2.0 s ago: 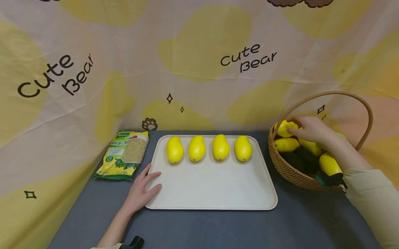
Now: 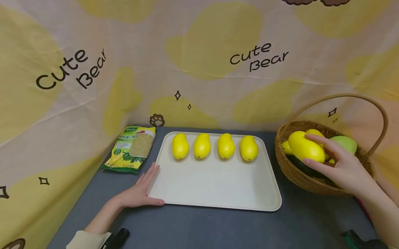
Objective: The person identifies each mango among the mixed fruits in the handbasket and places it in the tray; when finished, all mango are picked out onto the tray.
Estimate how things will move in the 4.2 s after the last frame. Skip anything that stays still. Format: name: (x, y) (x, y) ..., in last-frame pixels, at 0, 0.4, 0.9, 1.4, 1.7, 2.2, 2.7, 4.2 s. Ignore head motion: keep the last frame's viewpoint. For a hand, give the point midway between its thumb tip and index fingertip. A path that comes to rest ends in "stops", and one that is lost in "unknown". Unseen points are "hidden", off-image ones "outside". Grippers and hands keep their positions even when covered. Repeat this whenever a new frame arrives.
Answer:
yellow mango: (306, 147) (272, 157) (226, 170) (194, 177) (181, 180) (174, 181) (172, 184) (172, 185)
right hand: (304, 147) (270, 158) (223, 171) (190, 179) (175, 182) (167, 188) (167, 189) (205, 177)

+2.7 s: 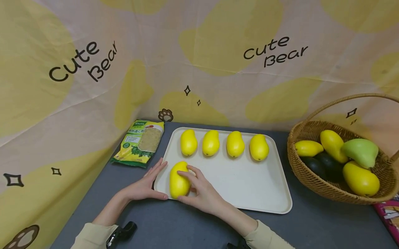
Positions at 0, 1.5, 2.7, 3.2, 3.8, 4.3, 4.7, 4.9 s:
yellow mango: (308, 148) (308, 148) (308, 148) (310, 148) (307, 148) (305, 149) (314, 142) (322, 143)
right hand: (175, 186) (214, 175) (296, 151) (307, 141) (300, 145) (301, 145) (312, 138) (321, 139)

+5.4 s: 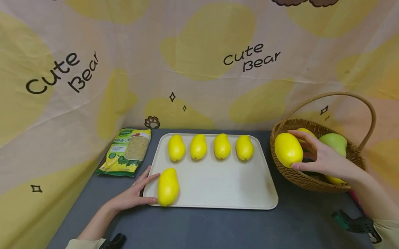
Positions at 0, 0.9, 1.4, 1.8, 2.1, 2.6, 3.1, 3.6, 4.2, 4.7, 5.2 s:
yellow mango: (289, 150) (225, 182) (206, 186) (198, 187) stops
right hand: (288, 148) (223, 179) (204, 184) (194, 187) (192, 187) (192, 188) (201, 183) (228, 179) (282, 160) (325, 159) (322, 167)

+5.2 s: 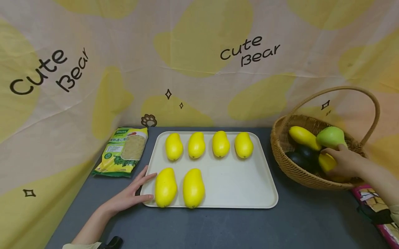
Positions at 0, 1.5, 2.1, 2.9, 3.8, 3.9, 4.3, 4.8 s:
yellow mango: (334, 167) (274, 160) (243, 176) (225, 186) (223, 187) stops
right hand: (323, 165) (275, 155) (241, 172) (221, 183) (218, 187) stops

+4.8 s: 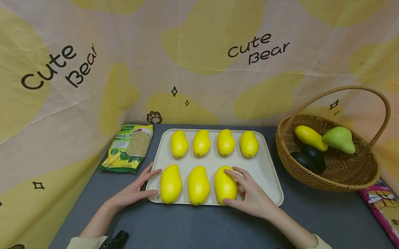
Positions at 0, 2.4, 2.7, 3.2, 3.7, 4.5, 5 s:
yellow mango: (311, 138) hidden (303, 134) (309, 131) (315, 138) (268, 161) (258, 173)

